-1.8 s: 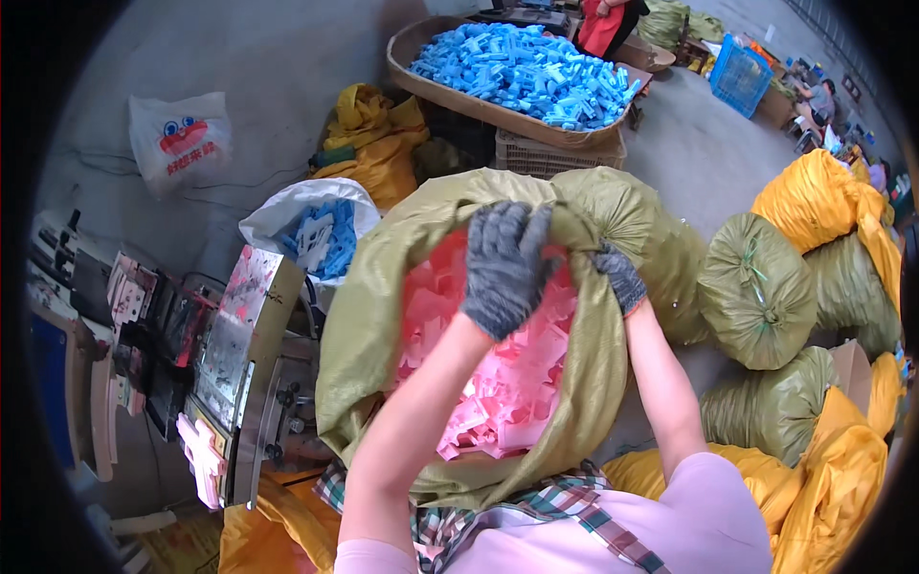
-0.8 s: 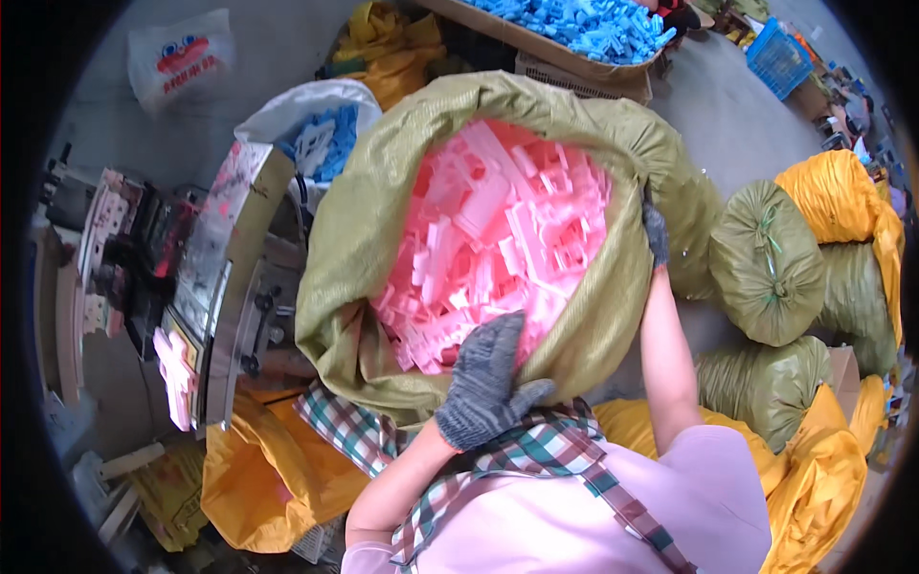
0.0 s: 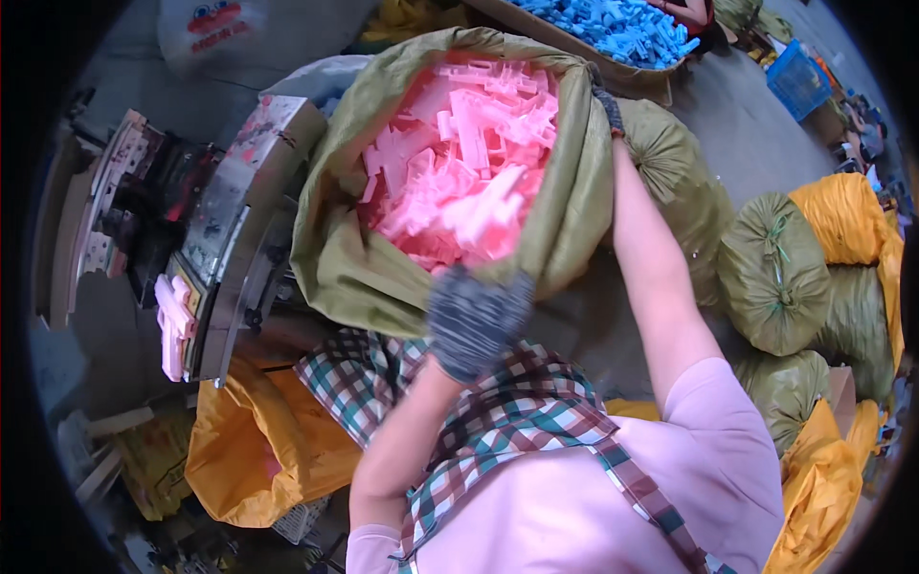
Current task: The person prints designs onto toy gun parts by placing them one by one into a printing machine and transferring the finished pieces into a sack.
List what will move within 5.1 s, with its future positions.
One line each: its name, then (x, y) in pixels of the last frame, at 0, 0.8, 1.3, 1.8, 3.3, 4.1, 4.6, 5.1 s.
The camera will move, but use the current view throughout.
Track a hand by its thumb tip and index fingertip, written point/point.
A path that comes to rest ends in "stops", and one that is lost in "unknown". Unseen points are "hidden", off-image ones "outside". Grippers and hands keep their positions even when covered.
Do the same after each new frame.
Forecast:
green woven sack of pink parts: (457, 184) (469, 190) (464, 180) (468, 183) (499, 214) (476, 210) (479, 213) (487, 213)
pink toy gun part: hidden (532, 284) (478, 292) (523, 182) hidden hidden hidden hidden
left hand: (502, 303)/(514, 270) (455, 318)/(436, 310) (403, 272)/(403, 271) (415, 266)/(401, 279) (436, 333)/(439, 309) (360, 256)/(369, 237) (391, 172)/(353, 157) (379, 156)/(369, 147)
right hand: (564, 83)/(563, 70) (598, 220)/(618, 193) (498, 355)/(487, 338) (502, 296)/(492, 270) (415, 234)/(396, 234) (397, 206)/(345, 194) (360, 154)/(351, 158) (419, 106)/(402, 102)

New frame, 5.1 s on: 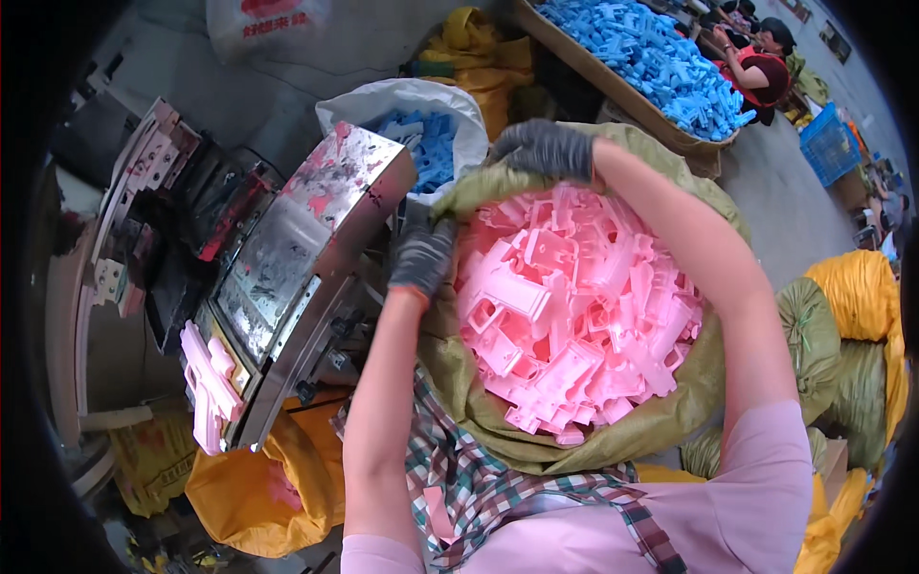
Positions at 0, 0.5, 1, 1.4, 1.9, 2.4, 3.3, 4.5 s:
green woven sack of pink parts: (574, 304) (578, 298) (584, 292) (587, 295) (576, 282) (562, 281) (583, 278) (556, 258)
left hand: (467, 217)/(452, 201) (496, 147)/(489, 152) (586, 155)/(580, 133) (571, 132)/(564, 129) (593, 441)/(594, 385) (555, 355)/(561, 340) (565, 379)/(574, 354) (465, 366)/(461, 350)
right hand: (521, 171)/(501, 160) (556, 179)/(539, 130) (607, 151)/(592, 138) (667, 212)/(668, 177) (676, 212)/(676, 188) (660, 214)/(657, 192) (694, 177)/(689, 161) (645, 319)/(683, 290)

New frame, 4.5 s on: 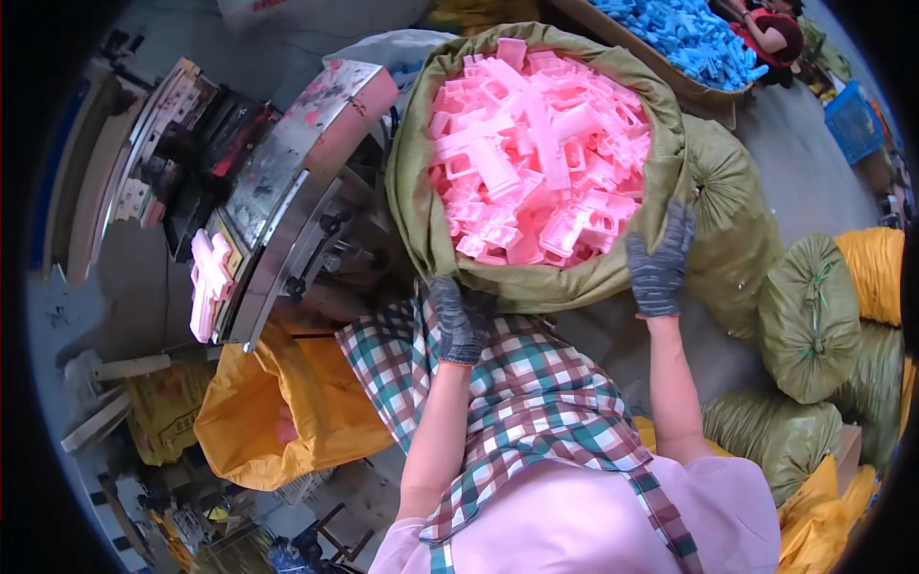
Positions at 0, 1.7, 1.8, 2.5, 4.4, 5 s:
green woven sack of pink parts: (538, 169) (553, 196) (556, 209) (521, 202) (514, 204) (514, 204)
pink toy gun part: (550, 135) (550, 135) (550, 135) (550, 135) (523, 201) (406, 224)
left hand: (455, 280)/(453, 267) (447, 291)/(456, 271) (440, 308)/(447, 283) (432, 293)/(426, 279) (450, 302)/(411, 266) (243, 324)/(196, 326)
right hand: (636, 234)/(674, 203) (659, 295)/(660, 270) (660, 314)/(661, 288) (659, 235)/(661, 202) (576, 238)/(577, 208) (500, 242)/(471, 181)

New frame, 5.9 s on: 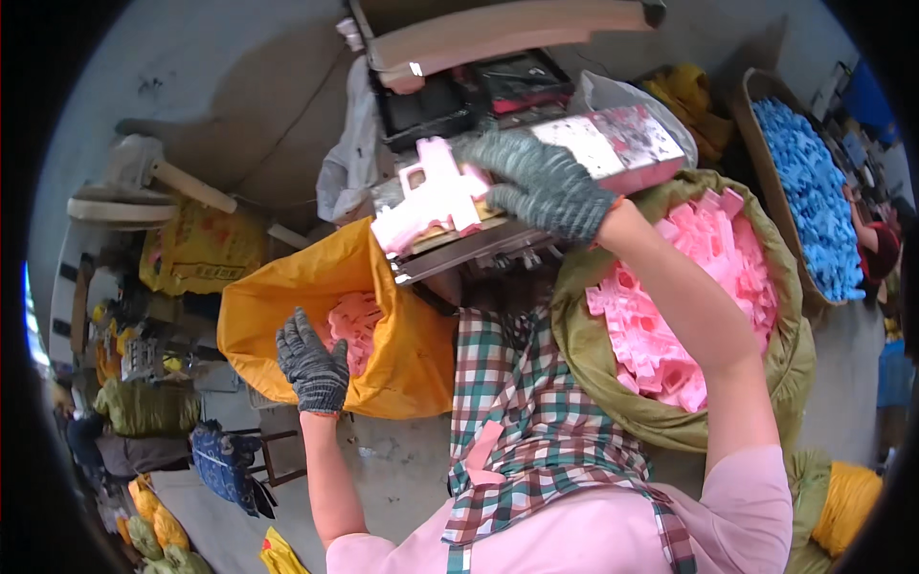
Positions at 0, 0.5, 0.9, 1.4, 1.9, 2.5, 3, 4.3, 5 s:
pink toy gun part: (438, 195) (433, 195) (433, 195) (433, 195) (443, 195) (323, 329) hidden hidden hidden
pink toy gun part: hidden (647, 273) (562, 316) (555, 328) (562, 280) (439, 197) (437, 198) (437, 198) (296, 291)
pink toy gun part: hidden hidden hidden hidden hidden hidden hidden (561, 322) (435, 197)
left hand: (338, 342)/(298, 309) (473, 376)/(471, 342) (562, 360)/(556, 329) (471, 328)/(479, 316) (426, 232)/(401, 176) (320, 348)/(281, 323) (472, 372)/(472, 344) (403, 274)/(377, 244) (318, 329)/(270, 304)
right hand: (499, 191)/(478, 160) (648, 281)/(650, 254) (562, 334)/(577, 270) (604, 353)/(590, 322) (611, 313)/(608, 260) (488, 198)/(475, 169) (614, 309)/(599, 279) (602, 361)/(605, 314) (492, 212)/(471, 174)

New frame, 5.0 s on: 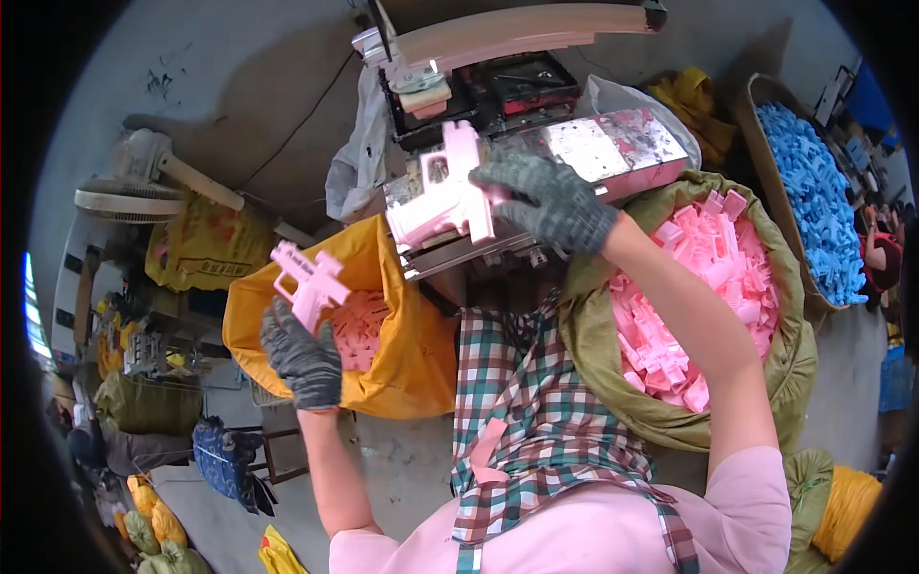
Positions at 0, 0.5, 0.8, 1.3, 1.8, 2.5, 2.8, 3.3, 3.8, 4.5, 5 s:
pink toy gun part: (451, 194) (449, 195) (449, 195) (449, 195) (449, 195) (328, 293) hidden hidden hidden hidden hidden
pink toy gun part: hidden hidden (659, 328) (530, 381) (581, 311) (456, 199) (446, 197) (446, 197) (446, 197) (446, 197) (456, 194)
pink toy gun part: hidden hidden hidden hidden hidden hidden hidden hidden hidden (555, 359) (567, 269)
left hand: (329, 322)/(283, 295) (436, 365)/(430, 332) (494, 385)/(497, 355) (504, 360)/(515, 374) (417, 272)/(392, 245) (337, 338)/(293, 308) (372, 363)/(345, 326) (489, 397)/(490, 363) (522, 415)/(525, 380) (501, 343)/(505, 343) (435, 241)/(414, 189)
right hand: (504, 210)/(485, 173) (637, 360)/(619, 304) (672, 341)/(659, 308) (566, 409)/(557, 397) (615, 354)/(625, 302) (504, 215)/(486, 178) (550, 247)/(533, 207) (671, 345)/(657, 314) (668, 364)/(654, 337) (602, 384)/(590, 362) (603, 309)/(612, 249)

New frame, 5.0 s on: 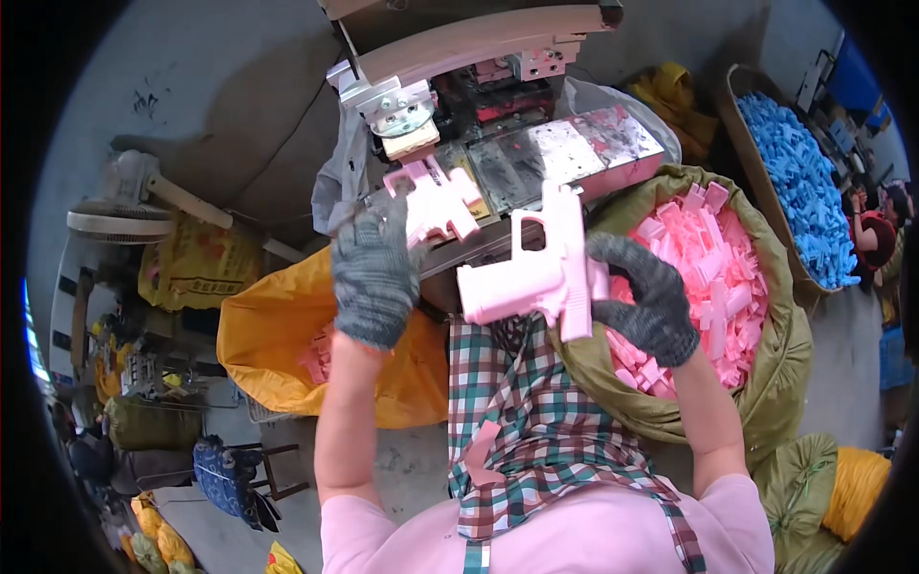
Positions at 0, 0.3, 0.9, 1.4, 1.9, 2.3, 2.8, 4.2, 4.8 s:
pink toy gun part: (435, 204) (351, 306) hidden hidden hidden hidden hidden hidden hidden
pink toy gun part: (546, 273) (430, 211) (433, 204) (433, 204) (433, 204) (433, 204) (433, 204) hidden hidden
pink toy gun part: hidden hidden hidden hidden (620, 339) (544, 339) (561, 270) (423, 207) (423, 207)
pink toy gun part: hidden hidden hidden hidden hidden hidden hidden (697, 302) (542, 340)
left hand: (417, 252)/(394, 201) (358, 350)/(322, 322) (398, 362)/(382, 329) (484, 385)/(482, 361) (539, 395)/(532, 338) (520, 364)/(523, 326) (438, 241)/(403, 195) (461, 384)/(459, 348) (505, 371)/(504, 336)
right hand: (585, 310)/(591, 250) (484, 225)/(466, 193) (658, 310)/(660, 270) (634, 290)/(641, 253) (651, 352)/(648, 335) (578, 381)/(573, 328) (601, 311)/(608, 271) (701, 333)/(705, 301) (576, 383)/(568, 346)

